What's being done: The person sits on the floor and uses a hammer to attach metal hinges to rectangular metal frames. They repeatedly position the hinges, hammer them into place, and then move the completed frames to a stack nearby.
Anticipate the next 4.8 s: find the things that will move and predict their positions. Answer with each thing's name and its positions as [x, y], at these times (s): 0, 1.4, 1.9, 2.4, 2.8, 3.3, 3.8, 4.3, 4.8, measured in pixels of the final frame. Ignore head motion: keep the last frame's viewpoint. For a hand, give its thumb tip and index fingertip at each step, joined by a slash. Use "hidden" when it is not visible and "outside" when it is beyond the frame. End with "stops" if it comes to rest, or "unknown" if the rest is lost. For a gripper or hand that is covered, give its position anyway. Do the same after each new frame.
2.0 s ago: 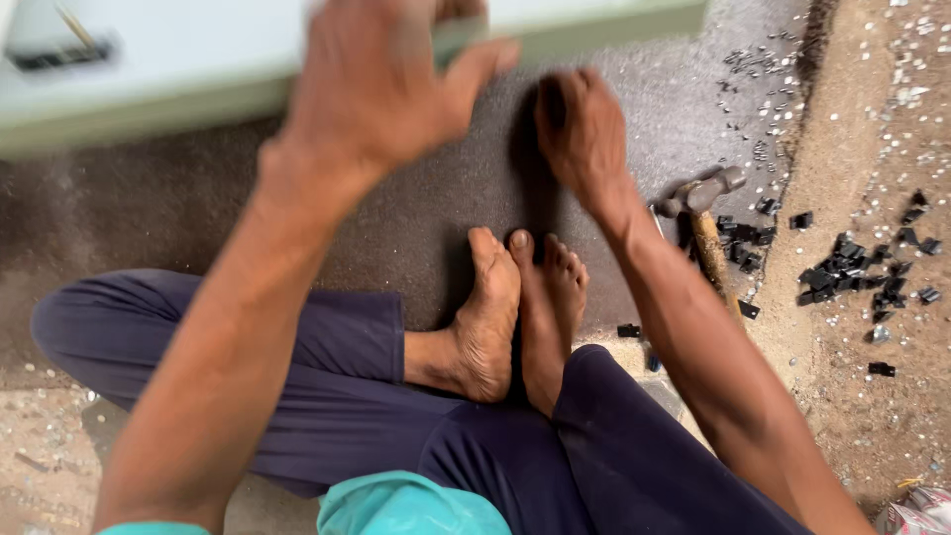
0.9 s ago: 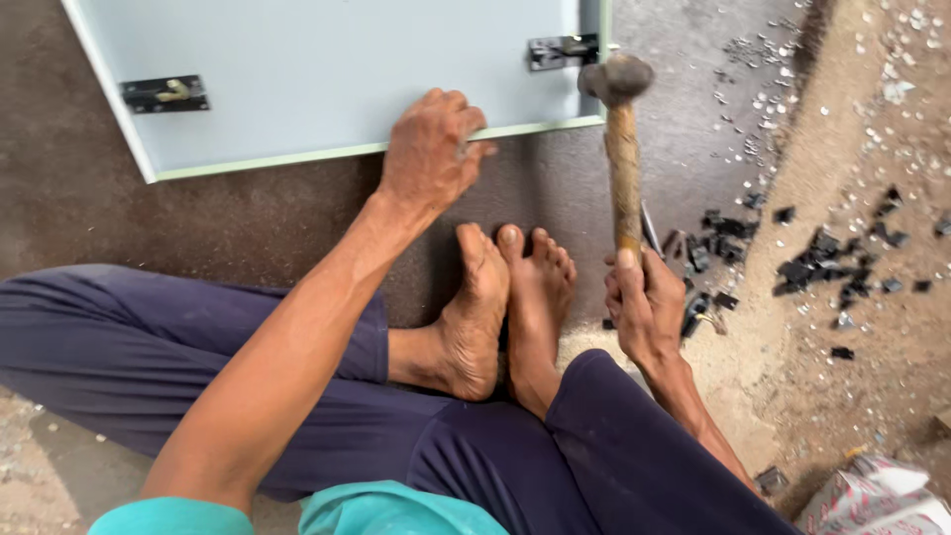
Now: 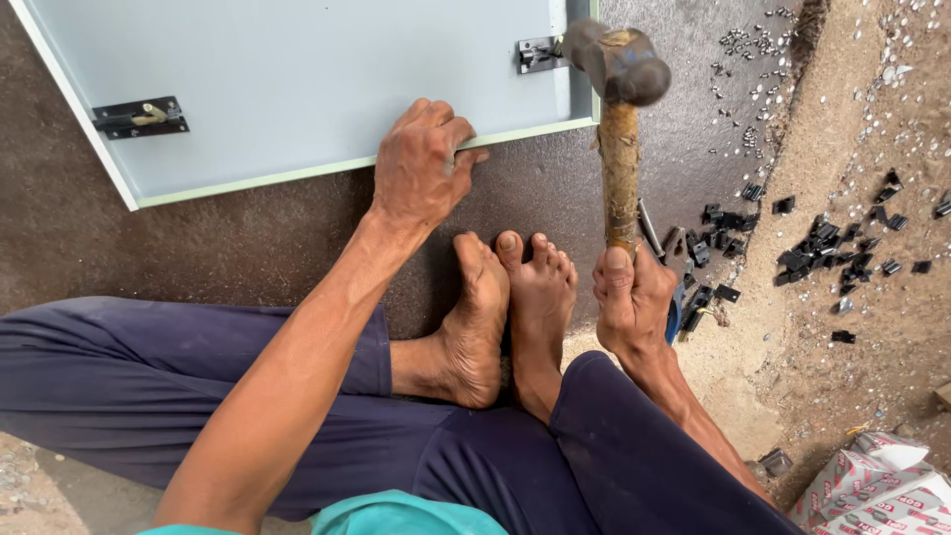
metal tray frame with two hinges: [327, 74] [307, 5] outside outside outside outside outside hidden hidden
wooden-handled ball-peen hammer: [620, 163] [623, 152] [693, 113] [863, 167] [631, 185] [689, 193] [689, 193] hidden hidden
left hand: [485, 156]/[468, 140] [539, 23]/outside outside [494, 2]/outside [520, 4]/outside [541, 14]/[506, 19] [183, 70]/[198, 58] unknown
right hand: [618, 256]/[606, 281] [620, 237]/[609, 268] [649, 231]/[621, 253] [703, 233]/[658, 231] [635, 281]/[631, 270] [562, 165]/[580, 125] [475, 149]/[470, 105] unknown

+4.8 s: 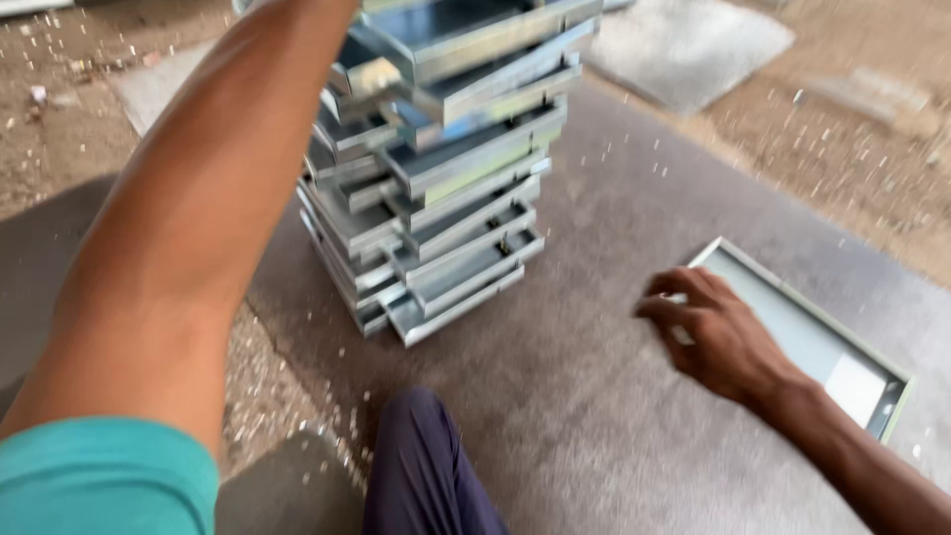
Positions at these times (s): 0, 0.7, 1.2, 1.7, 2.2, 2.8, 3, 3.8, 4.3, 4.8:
metal tray frame with bare shiny strip: [795, 342] [676, 257] [571, 345] [558, 376] [558, 381] [549, 410] [551, 436] [544, 411] stops
left hand: [458, 103]/[423, 59] [687, 361]/[711, 322] [589, 478]/[576, 444] [622, 526]/[660, 462] [613, 530]/[652, 466] outside/[533, 531] outside outside outside outside
right hand: [652, 328]/[638, 318] outside outside outside outside outside outside outside outside outside

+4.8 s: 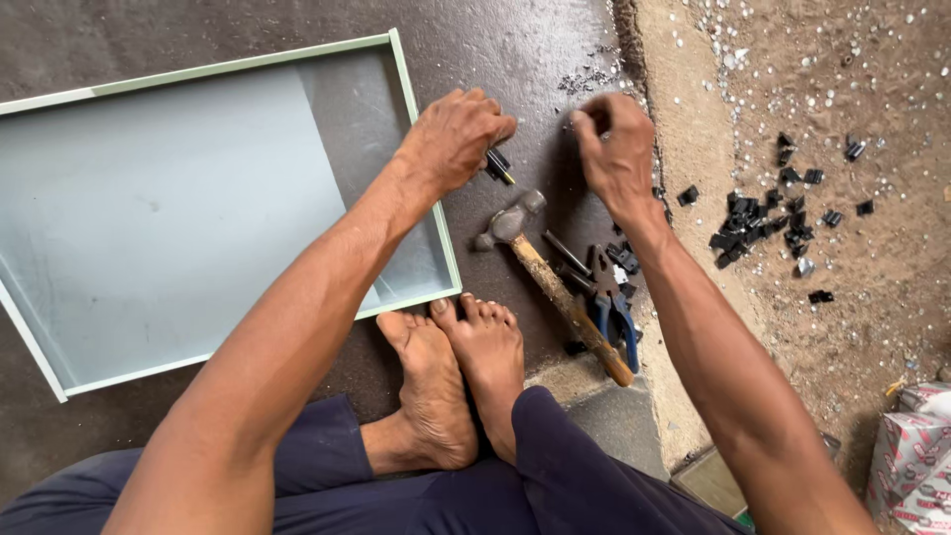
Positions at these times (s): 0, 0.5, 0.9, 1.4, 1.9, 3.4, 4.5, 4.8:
metal tray frame with bare shiny strip: [215, 213] [215, 213] [215, 213] [194, 196] [193, 198] [80, 201] stops
wooden-handled ball-peen hammer: [554, 287] [554, 287] [554, 287] [554, 287] [554, 287] [466, 118] [590, 187] [543, 213]
black hinge with brass pin: [498, 163] [356, 133] [367, 112] [373, 102] [374, 106] [380, 106] stops
thin steel punch: [566, 253] [566, 253] [566, 253] hidden hidden [368, 114] [371, 90] [394, 69]
left hand: [492, 126]/[491, 135] [354, 139]/[349, 138] [377, 136]/[360, 115] [376, 123]/[366, 106] [379, 122]/[368, 107] [383, 111]/[369, 112] [397, 94]/[394, 88] [390, 79]/[391, 67]
right hand: [583, 109]/[585, 114] [509, 142]/[516, 136] [420, 95]/[430, 89] [403, 123]/[418, 123] [397, 129]/[414, 123] [476, 190]/[493, 227] [588, 263]/[588, 300] [555, 272]/[558, 311]

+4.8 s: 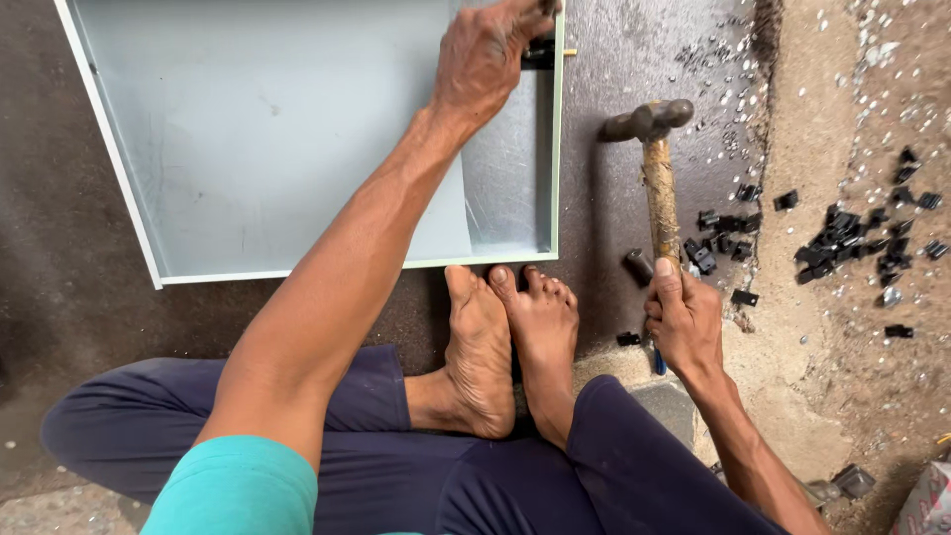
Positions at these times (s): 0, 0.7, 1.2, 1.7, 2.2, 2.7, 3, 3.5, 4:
metal tray frame with bare shiny strip: [319, 122] [319, 122] [319, 122] [319, 122] [319, 122] [319, 122] [319, 122] [319, 122] [356, 144]
wooden-handled ball-peen hammer: [661, 201] [828, 87] [783, 81] [724, 165] outside outside [662, 210] [687, 311] [687, 311]
black hinge with brass pin: [539, 53] [539, 53] [539, 53] [539, 53] [539, 53] [539, 53] [539, 53] [559, 51] [535, 41]
thin steel punch: [544, 9] [563, 22] [532, 68] [683, 150] stops
thick steel cylinder punch: [639, 267] [639, 267] [639, 267] [584, 12] [576, 6] [563, 13] outside [711, 237] [724, 191]
left hand: [549, 20]/[553, 7] [552, 27]/[563, 13] [594, 126]/[615, 109] [594, 35]/outside [557, 14]/outside [545, 14]/outside [554, 22]/[576, 5] [550, 62]/[549, 37] [422, 270]/[403, 259]
right hand: [667, 265]/[655, 305] [759, 206]/[724, 236] [765, 193]/[743, 235] [717, 250]/[702, 282] [876, 216]/[795, 215] [856, 208]/[787, 200] [666, 286]/[655, 296] [727, 190]/[732, 187] [705, 67]/[714, 71]

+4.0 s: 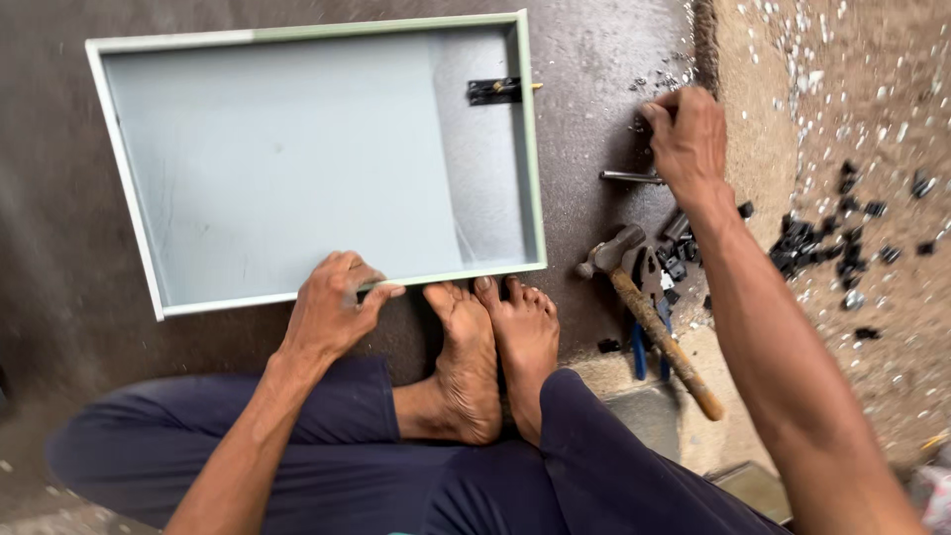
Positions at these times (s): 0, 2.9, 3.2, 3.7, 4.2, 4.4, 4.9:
metal tray frame with bare shiny strip: [327, 160] hidden hidden [349, 165] [360, 174] [357, 171] [360, 165]
wooden-handled ball-peen hammer: [649, 320] [572, 159] [565, 156] [562, 150] [600, 218] [747, 148] [849, 168]
right hand: [650, 105]/[659, 109] [576, 233]/[581, 265] [568, 224]/[576, 256] [592, 216]/[585, 246] [596, 287]/[593, 315] [653, 238]/[630, 265] [668, 203]/[641, 219]

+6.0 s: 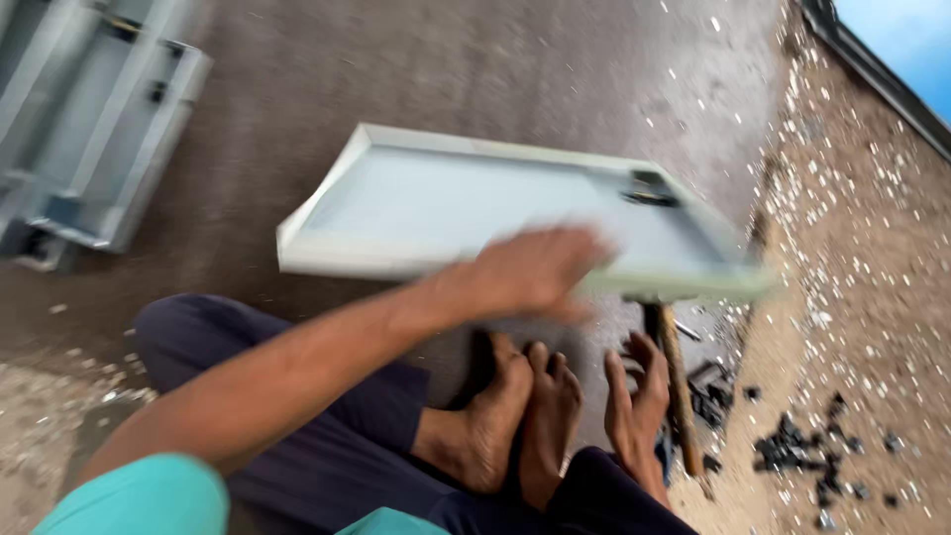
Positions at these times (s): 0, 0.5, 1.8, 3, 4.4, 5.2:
metal tray frame with bare shiny strip: [505, 215] [411, 176] [429, 193] [429, 193] [405, 225] [419, 235]
wooden-handled ball-peen hammer: [673, 372] [673, 372] [673, 372] [673, 372] [673, 372] [649, 380]
black hinge with brass pin: [649, 189] [335, 191] [362, 234] stops
black hinge with brass pin: hidden hidden [609, 503] [516, 264] [539, 281] [553, 277]
left hand: [594, 323]/[624, 248] [468, 317]/[475, 270] [616, 512]/[611, 502] [508, 285]/[519, 262] [527, 288]/[530, 276] [556, 293]/[539, 273]
right hand: [611, 355]/[636, 335] [540, 328]/[552, 301] [674, 517]/[682, 534] [692, 415]/[692, 410] [553, 302]/[563, 307] [657, 430]/[679, 433]

